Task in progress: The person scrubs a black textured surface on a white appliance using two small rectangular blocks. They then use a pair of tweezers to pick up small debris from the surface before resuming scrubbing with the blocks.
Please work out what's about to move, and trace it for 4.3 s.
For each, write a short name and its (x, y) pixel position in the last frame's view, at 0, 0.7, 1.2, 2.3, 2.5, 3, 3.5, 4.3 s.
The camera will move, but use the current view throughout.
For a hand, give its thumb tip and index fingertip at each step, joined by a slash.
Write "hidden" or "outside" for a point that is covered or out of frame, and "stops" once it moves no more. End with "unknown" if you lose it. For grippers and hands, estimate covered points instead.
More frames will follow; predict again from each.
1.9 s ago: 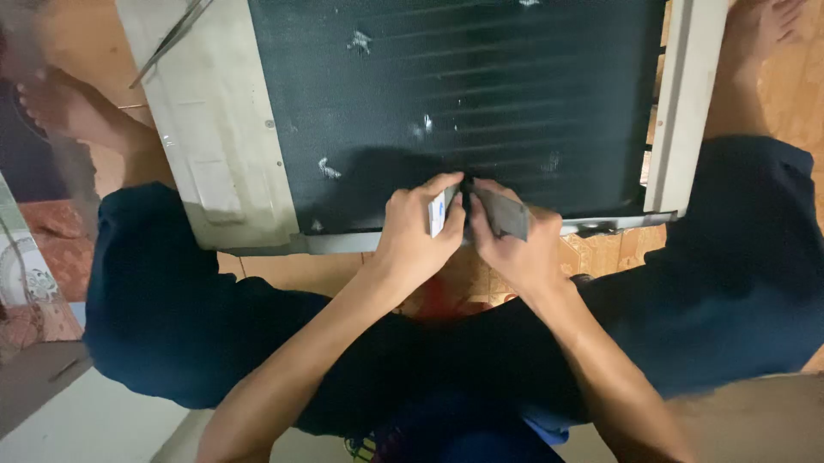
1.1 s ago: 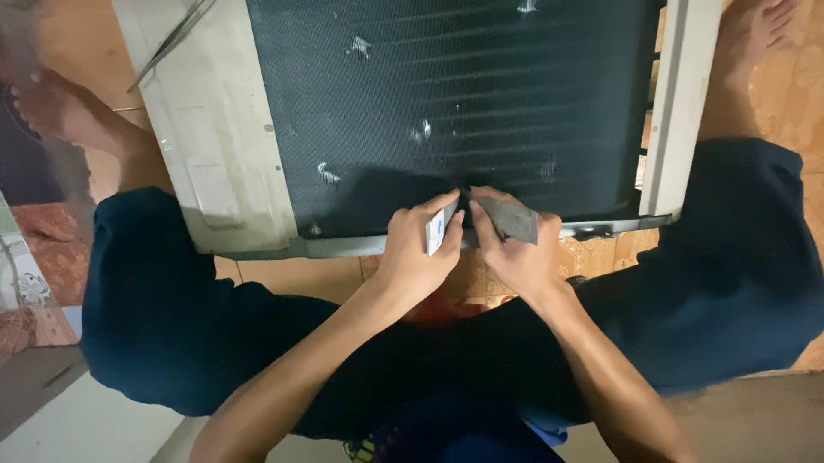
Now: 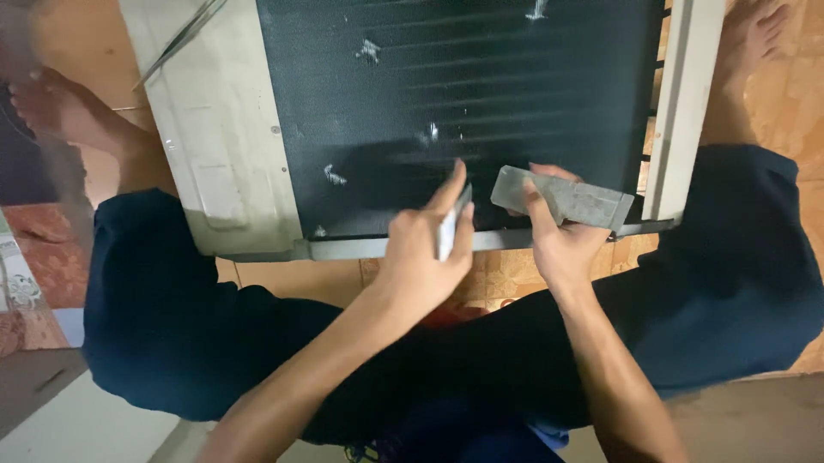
metal plate with white and blue label: (453, 221) (436, 214) (438, 213) (446, 218) (448, 221) (421, 206) (428, 205) (434, 196)
plain gray metal plate: (561, 198) (523, 210) (517, 214) (510, 221) (514, 222) (564, 195) (538, 200) (527, 202)
left hand: (464, 211)/(468, 164) (456, 204)/(467, 179) (456, 203)/(465, 182) (473, 212)/(474, 202) (467, 211)/(473, 202) (444, 200)/(455, 177) (448, 196)/(460, 177) (453, 189)/(463, 163)
right hand: (527, 190)/(530, 178) (489, 203)/(494, 196) (487, 205)/(485, 202) (484, 207)/(476, 200) (483, 209)/(477, 202) (527, 190)/(542, 166) (509, 200)/(517, 194) (499, 199)/(501, 190)

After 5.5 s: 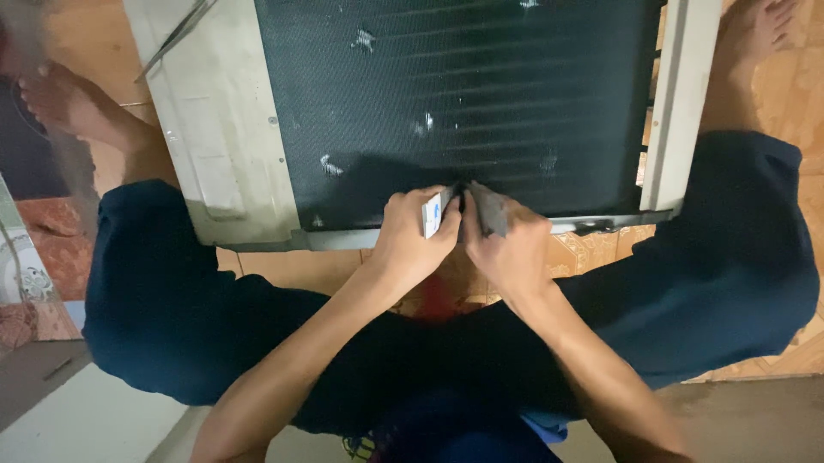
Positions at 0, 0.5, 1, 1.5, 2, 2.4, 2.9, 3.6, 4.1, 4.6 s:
metal plate with white and blue label: (438, 210) (434, 212) (404, 199) (427, 214) (432, 210) (439, 217) (442, 221) (461, 225) (414, 206) (423, 202)
plain gray metal plate: (488, 208) (506, 204) (549, 190) (522, 200) (510, 206) (505, 212) (493, 215) (527, 199) (522, 204) (509, 204)
left hand: (455, 201)/(460, 208) (455, 206)/(452, 231) (431, 191)/(440, 197) (444, 208)/(457, 200) (446, 205)/(452, 185) (454, 211)/(457, 193) (455, 213)/(460, 193) (468, 217)/(468, 199) (435, 201)/(442, 171) (442, 196)/(450, 166)
right hand: (467, 191)/(461, 198) (482, 196)/(475, 216) (515, 186)/(520, 176) (491, 202)/(505, 180) (482, 197)/(478, 210) (471, 196)/(482, 229) (467, 200)/(470, 230) (495, 196)/(498, 190) (495, 202)/(498, 184) (482, 195)/(482, 206)

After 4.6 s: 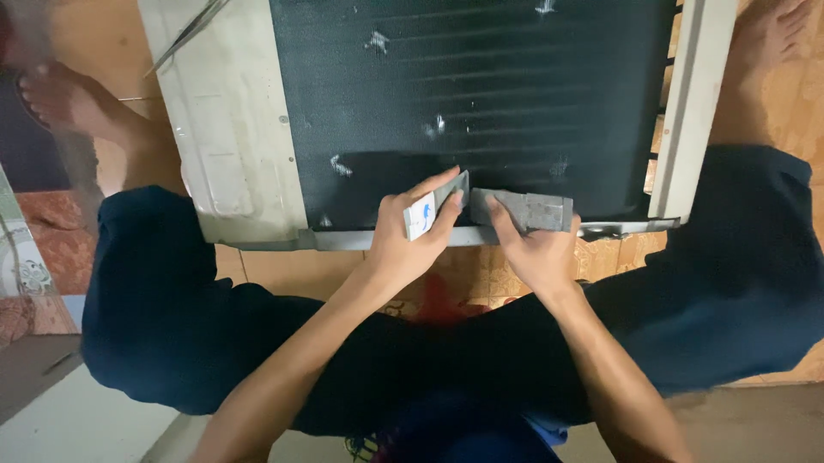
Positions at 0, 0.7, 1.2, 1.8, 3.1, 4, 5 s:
metal plate with white and blue label: (435, 206) (443, 194) (451, 197) (447, 210) (451, 220) (429, 201) (441, 215)
plain gray metal plate: (521, 210) (513, 216) (495, 215) (491, 209) (502, 219) (536, 204) (509, 197)
left hand: (454, 200)/(463, 171) (459, 184)/(464, 152) (463, 192)/(467, 170) (465, 205)/(474, 186) (467, 207)/(463, 234) (446, 192)/(455, 199) (458, 201)/(460, 194)
right hand: (495, 201)/(494, 211) (488, 201)/(488, 232) (466, 201)/(476, 220) (469, 191)/(480, 227) (476, 201)/(491, 244) (502, 197)/(506, 188) (483, 178)/(475, 197)

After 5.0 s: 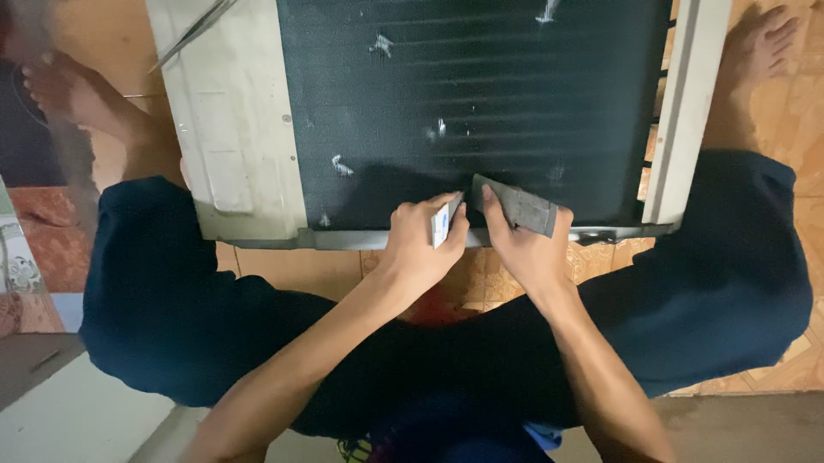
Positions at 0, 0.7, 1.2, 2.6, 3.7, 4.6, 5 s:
metal plate with white and blue label: (445, 220) (447, 219) (449, 219) (452, 217) (440, 196) (440, 199) (448, 201)
plain gray metal plate: (515, 205) (512, 201) (491, 198) (563, 198) (533, 204) stops
left hand: (463, 207)/(465, 200) (460, 207)/(462, 203) (466, 215)/(470, 203) (461, 211)/(469, 179) (459, 187)/(467, 164) stops
right hand: (489, 185)/(480, 203) (489, 184)/(479, 186) (466, 184)/(472, 209) (527, 183)/(514, 204) (503, 191)/(497, 199) (505, 187)/(493, 204) (504, 191)/(493, 207)

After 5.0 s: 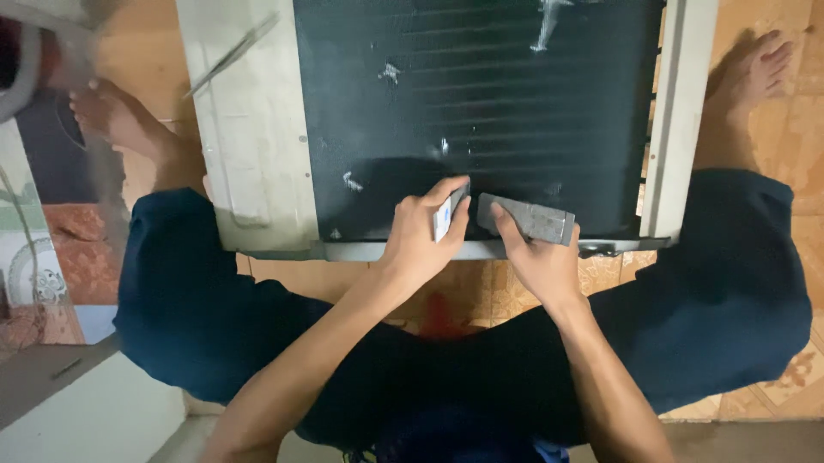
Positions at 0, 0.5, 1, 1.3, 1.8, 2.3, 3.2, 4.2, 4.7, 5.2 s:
plain gray metal plate: (525, 219) (522, 214) (512, 212) (510, 218) (503, 216) (500, 218) (552, 204) (536, 206) stops
left hand: (461, 199)/(469, 183) (459, 202)/(469, 189) (461, 212)/(470, 197) (457, 216)/(465, 202) (460, 213)/(465, 201) (459, 218)/(469, 207) (469, 216)/(471, 203) (459, 194)/(467, 167) (456, 193)/(466, 169) (458, 205)/(465, 187)
right hand: (500, 203)/(491, 218) (499, 201)/(491, 225) (490, 205)/(489, 220) (489, 202)/(496, 242) (478, 205)/(495, 242) (474, 210)/(473, 230) (516, 195)/(507, 215) (499, 189)/(497, 199) (505, 193)/(502, 194) (504, 196)/(505, 188)

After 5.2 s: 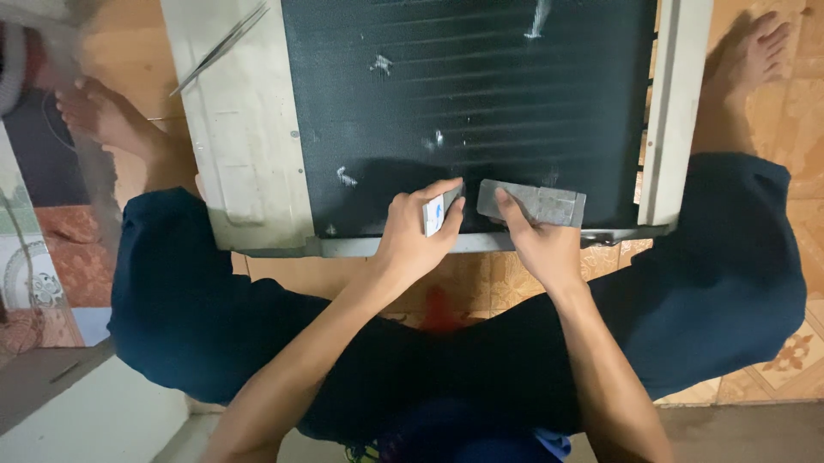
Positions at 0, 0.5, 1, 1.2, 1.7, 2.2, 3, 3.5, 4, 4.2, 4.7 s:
metal plate with white and blue label: (442, 210) (451, 218) (449, 224) (446, 221) (436, 198) (438, 199) (448, 200) (448, 207) (448, 216) stops
plain gray metal plate: (532, 203) (525, 205) (529, 200) (527, 201) (524, 204) (519, 207) (509, 209) (512, 206) (506, 206) (506, 205) (497, 216)
left hand: (457, 203)/(463, 185) (461, 211)/(468, 194) (465, 220)/(472, 202) (457, 217)/(466, 198) (451, 193)/(458, 168) (455, 190)/(463, 165) (463, 194)/(466, 180) (453, 198)/(461, 184) (456, 209)/(461, 195) (455, 211)/(458, 195) (459, 207)/(463, 208)
right hand: (503, 192)/(504, 185) (500, 191)/(493, 204) (505, 184)/(501, 223) (506, 189)/(501, 224) (499, 190)/(496, 218) (492, 191)/(498, 233) (485, 202)/(486, 225) (491, 197)/(498, 237) (487, 200)/(490, 224) (487, 201)/(484, 213) (467, 201)/(480, 237)

